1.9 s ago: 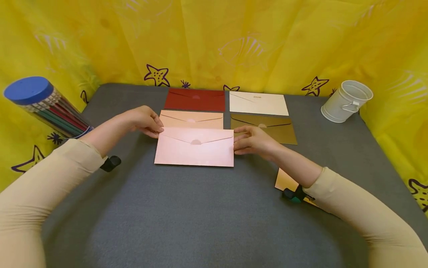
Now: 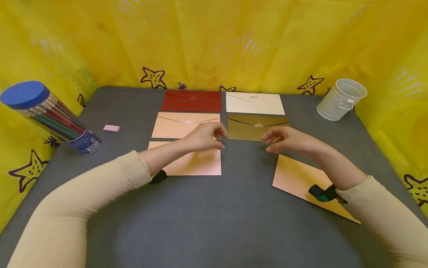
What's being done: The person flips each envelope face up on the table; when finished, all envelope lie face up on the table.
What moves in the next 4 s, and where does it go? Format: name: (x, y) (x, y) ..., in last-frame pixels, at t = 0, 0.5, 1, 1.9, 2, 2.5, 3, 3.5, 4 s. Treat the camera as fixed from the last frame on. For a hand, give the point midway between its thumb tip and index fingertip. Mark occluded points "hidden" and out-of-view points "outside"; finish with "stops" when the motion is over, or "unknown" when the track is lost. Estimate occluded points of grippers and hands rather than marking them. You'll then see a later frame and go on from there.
peach-pink envelope: (312, 186) (312, 186) (312, 186) (299, 157) (293, 153) (269, 132) (262, 123) (264, 125) (264, 133)
left hand: (223, 143) (271, 167) (274, 171) (261, 152) (257, 148) (233, 129) (222, 122) (224, 122) (224, 126)
right hand: (263, 145) (286, 164) (290, 170) (279, 140) (280, 138) (297, 126) (298, 128) (303, 129) (300, 136)

